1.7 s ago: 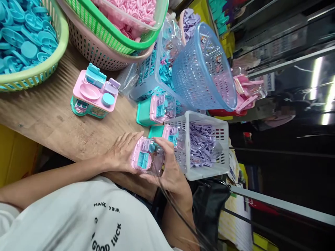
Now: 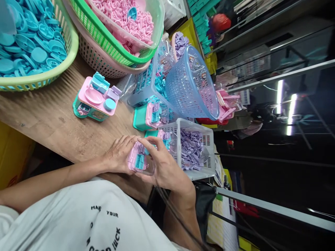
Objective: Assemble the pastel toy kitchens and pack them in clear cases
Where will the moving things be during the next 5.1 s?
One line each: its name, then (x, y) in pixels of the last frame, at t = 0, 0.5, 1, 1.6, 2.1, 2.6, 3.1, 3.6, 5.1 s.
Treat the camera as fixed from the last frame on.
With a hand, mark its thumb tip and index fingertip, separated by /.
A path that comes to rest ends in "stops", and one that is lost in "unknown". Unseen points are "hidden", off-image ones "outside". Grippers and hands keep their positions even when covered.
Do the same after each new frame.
pink and teal toy kitchen: (138, 158) (137, 156) (138, 156) (138, 157) (140, 155) (142, 150) (144, 145) (144, 145) hidden
pink and teal toy kitchen: (97, 98) (97, 98) (97, 98) (97, 98) (97, 98) (97, 98) (95, 101) (74, 100) (111, 142)
clear plastic cover: (145, 160) (143, 158) (143, 157) (146, 160) (142, 156) (146, 150) (150, 144) (150, 144) hidden
right hand: (138, 171)/(137, 139) (135, 173)/(138, 138) (136, 173)/(132, 139) (138, 173)/(141, 142) (134, 170)/(144, 137) (172, 140)/(177, 125) (202, 163)/(196, 162) (115, 142)/(112, 136) (109, 159)/(91, 129)

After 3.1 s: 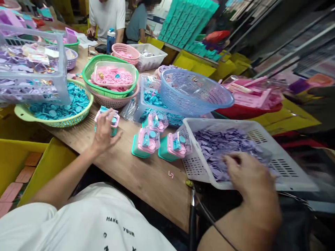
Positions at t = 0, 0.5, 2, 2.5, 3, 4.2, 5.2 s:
pink and teal toy kitchen: (107, 121) (98, 126) (119, 146) (119, 147) (118, 146) stops
clear plastic cover: hidden (117, 150) (113, 142) (114, 142) (112, 142) stops
left hand: (123, 134)/(116, 113) (104, 137)/(87, 119) (121, 157)/(113, 132) stops
right hand: (226, 156)/(220, 157) (122, 144)/(123, 144) (117, 153)/(102, 132) (117, 155)/(103, 133) (115, 155)/(102, 135) (112, 152)/(97, 138) (113, 153)/(99, 137)

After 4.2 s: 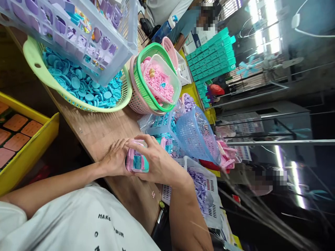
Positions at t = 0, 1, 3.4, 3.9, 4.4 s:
pink and teal toy kitchen: (135, 159) (136, 159) hidden hidden outside
clear plastic cover: (138, 159) (140, 160) hidden hidden outside
right hand: (136, 170)/(126, 146) (137, 171)/(129, 145) outside outside outside

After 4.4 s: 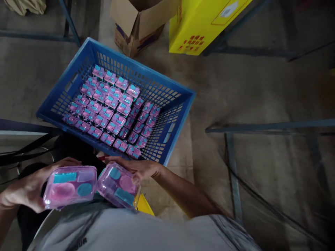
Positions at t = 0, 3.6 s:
left hand: (63, 195)/(76, 161) (88, 180)/(94, 170)
right hand: (133, 188)/(104, 162) (69, 179)/(55, 183)

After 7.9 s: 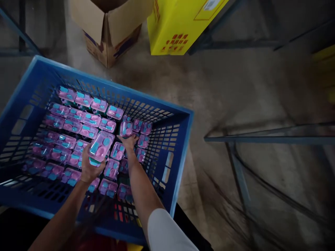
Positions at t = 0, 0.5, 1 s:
pink and teal toy kitchen: (101, 148) (113, 131) (139, 122)
clear plastic cover: (102, 145) (114, 128) (140, 120)
left hand: (104, 159)/(92, 144) (117, 141)/(106, 127) (138, 132)/(134, 117)

